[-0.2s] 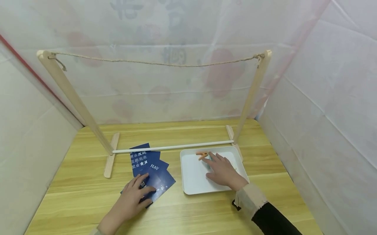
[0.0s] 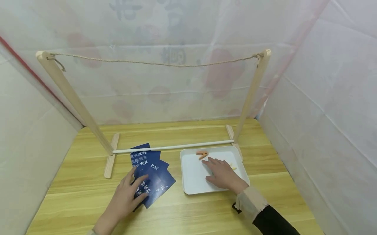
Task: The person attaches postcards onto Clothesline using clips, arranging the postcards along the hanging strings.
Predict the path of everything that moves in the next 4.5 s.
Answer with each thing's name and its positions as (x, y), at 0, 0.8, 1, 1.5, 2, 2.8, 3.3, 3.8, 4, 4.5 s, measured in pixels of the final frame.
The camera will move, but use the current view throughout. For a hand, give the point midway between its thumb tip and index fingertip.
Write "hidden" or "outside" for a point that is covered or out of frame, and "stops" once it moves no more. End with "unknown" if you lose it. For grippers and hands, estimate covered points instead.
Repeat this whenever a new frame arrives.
blue postcard with two lines of Chinese text: (141, 185) (143, 186) (145, 185) (148, 179) (153, 178) (154, 190) (158, 176) (157, 183) (153, 185) (142, 185)
mint green clip: hidden (215, 175) (214, 174) (214, 171) (212, 169) (215, 169) (217, 169) (218, 166) (215, 166) (215, 160)
left hand: (148, 189) (146, 185) (146, 184) (139, 174) (142, 176) (145, 173) (145, 173) (145, 169) (144, 171) (133, 166)
right hand: (207, 170) (214, 174) (214, 175) (214, 175) (213, 172) (214, 165) (215, 172) (213, 167) (215, 163) (216, 155)

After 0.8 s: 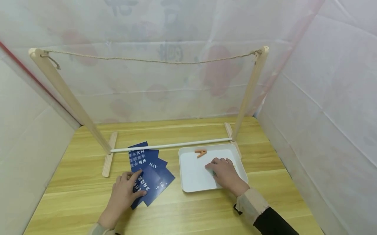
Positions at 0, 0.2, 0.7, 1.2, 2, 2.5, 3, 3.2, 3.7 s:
blue postcard with two lines of Chinese text: (141, 185) (143, 184) (146, 178) (151, 176) (153, 189) (157, 175) (156, 181) (151, 184) (141, 183)
mint green clip: (214, 173) (213, 172) (212, 169) (210, 167) (213, 167) (216, 167) (216, 164) (214, 164) (213, 158)
left hand: (145, 184) (144, 182) (138, 172) (140, 174) (143, 171) (144, 172) (143, 167) (142, 169) (131, 165)
right hand: (213, 172) (213, 173) (213, 173) (212, 170) (213, 163) (213, 170) (211, 165) (214, 161) (215, 153)

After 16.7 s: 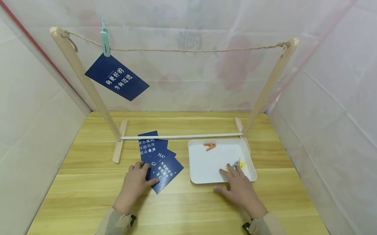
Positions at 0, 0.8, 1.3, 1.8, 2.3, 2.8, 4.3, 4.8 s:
blue postcard with three-line Chinese quote: (164, 173) (164, 176) (164, 176) (153, 171) (151, 173) (149, 166) (140, 137) (143, 126)
yellow clip: (228, 170) hidden hidden (233, 179) (231, 178) (235, 172) (226, 138) (224, 128)
gray clip: (236, 164) (230, 164) (224, 170) (223, 177) stops
left hand: (154, 176) (153, 182) (152, 183) (145, 180) (142, 182) (143, 170) (133, 133) (136, 123)
right hand: (220, 181) (224, 178) (225, 181) (226, 180) (229, 181) (235, 174) (230, 136) (226, 127)

